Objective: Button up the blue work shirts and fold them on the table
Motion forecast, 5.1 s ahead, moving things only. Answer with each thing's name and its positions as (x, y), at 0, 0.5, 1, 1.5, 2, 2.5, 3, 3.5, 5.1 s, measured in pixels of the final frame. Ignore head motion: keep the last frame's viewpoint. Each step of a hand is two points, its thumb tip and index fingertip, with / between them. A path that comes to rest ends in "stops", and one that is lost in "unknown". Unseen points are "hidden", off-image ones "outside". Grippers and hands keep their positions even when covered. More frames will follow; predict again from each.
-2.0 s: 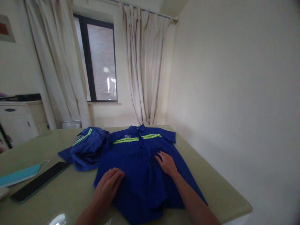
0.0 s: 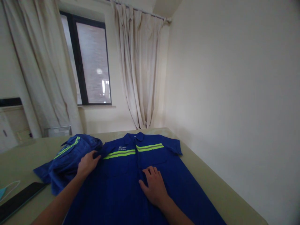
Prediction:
blue work shirt with neon stripes: (138, 180) (136, 180) (135, 178) (137, 175) (134, 179) (138, 175) (102, 163) (100, 166) (128, 165)
left hand: (101, 153)/(98, 151) (90, 162)/(93, 153) (104, 156)/(107, 149) (132, 187)/(130, 171) (118, 182)/(117, 186) (130, 162)/(134, 158) (88, 154)/(94, 145) (105, 171)/(102, 161) (110, 177)/(107, 172)
right hand: (142, 180)/(142, 172) (141, 179)/(140, 172) (138, 169)/(141, 159) (138, 157)/(139, 158) (149, 165)/(150, 171) (153, 158)/(153, 166) (151, 159)/(150, 162) (146, 169)/(146, 167) (178, 153)/(179, 149)

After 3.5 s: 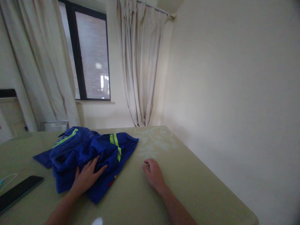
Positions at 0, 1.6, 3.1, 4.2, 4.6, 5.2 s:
blue work shirt with neon stripes: (98, 161) (127, 161) (141, 187) (140, 166) (140, 166) (142, 158)
left hand: (103, 166)/(100, 156) (109, 172)/(106, 167) (123, 184)/(124, 177) (138, 176)/(140, 165) (138, 180)/(140, 166) (129, 179)/(128, 176)
right hand: (144, 165)/(144, 164) (176, 151)/(177, 147) (160, 186)/(156, 168) (142, 147)/(144, 144) (128, 174)/(131, 165) (143, 163)/(140, 161)

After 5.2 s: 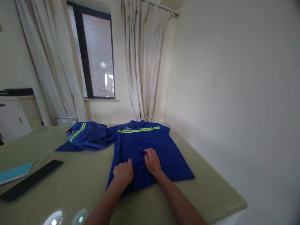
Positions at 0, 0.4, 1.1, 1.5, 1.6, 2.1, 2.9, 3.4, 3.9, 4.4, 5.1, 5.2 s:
left hand: (133, 167)/(133, 164) (141, 164)/(145, 162) (147, 174)/(149, 173) (140, 160)/(139, 166) (143, 166)/(141, 166) (143, 164)/(142, 168) (142, 167)/(142, 166) (143, 168)/(142, 168) (143, 171)/(142, 171) (143, 171)/(140, 169) (142, 169)/(142, 169) (143, 169)/(143, 167)
right hand: (146, 154)/(143, 152) (141, 174)/(142, 166) (150, 159)/(150, 158) (149, 156)/(154, 163) (149, 157)/(151, 162) (144, 162)/(147, 164) (145, 165)/(144, 164) (146, 166)/(142, 167) (146, 168)/(142, 168) (144, 171)/(142, 167) (144, 168)/(143, 166) (143, 166)/(143, 165)

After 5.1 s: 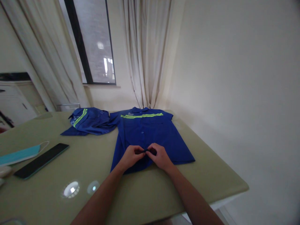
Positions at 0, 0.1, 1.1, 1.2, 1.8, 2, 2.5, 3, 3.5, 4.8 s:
left hand: (146, 153)/(146, 153) (147, 153)/(146, 151) (146, 154)/(147, 152) (147, 154)/(147, 152) (145, 149)/(146, 149) (146, 150)/(146, 151) (147, 150)/(145, 149) (147, 151)/(145, 150) (142, 151)/(143, 147) (147, 149)/(145, 149)

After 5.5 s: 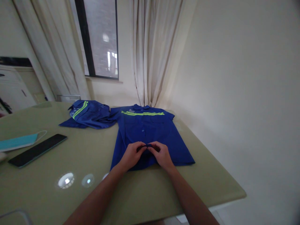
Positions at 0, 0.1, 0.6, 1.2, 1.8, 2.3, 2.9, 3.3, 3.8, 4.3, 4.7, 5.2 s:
left hand: (147, 147)/(148, 148) (147, 147)/(147, 149) (148, 149)/(148, 147) (148, 148)/(146, 149) (148, 150)/(147, 148) (147, 150)/(146, 151) (145, 151)/(145, 146) (144, 153)/(145, 146) (145, 153)/(147, 151) (145, 157)/(147, 159) (146, 150)/(146, 151) (146, 151)/(143, 147)
right hand: (148, 148)/(147, 147) (148, 148)/(147, 148) (149, 148)/(148, 148) (149, 149)/(147, 148) (149, 148)/(148, 148) (148, 150)/(146, 148) (148, 148)/(147, 148) (147, 151)/(148, 150) (149, 146)/(148, 146) (147, 147)/(147, 141) (145, 141)/(145, 141) (146, 150)/(146, 144)

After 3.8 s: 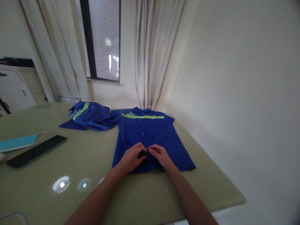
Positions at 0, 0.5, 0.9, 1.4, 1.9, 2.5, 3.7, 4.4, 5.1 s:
left hand: (144, 157)/(147, 154) (145, 160)/(146, 163) (146, 153)/(145, 155) (146, 154)/(143, 150) (144, 149)/(144, 149) (148, 161)/(148, 157) (143, 152)/(143, 150) (144, 149)/(149, 146) (145, 149)/(150, 147)
right hand: (149, 150)/(148, 150) (146, 151)/(146, 145) (145, 144)/(144, 144) (145, 154)/(145, 147) (144, 151)/(146, 150) (147, 146)/(148, 147) (149, 142)/(150, 140) (148, 144)/(151, 144) (151, 146)/(152, 143)

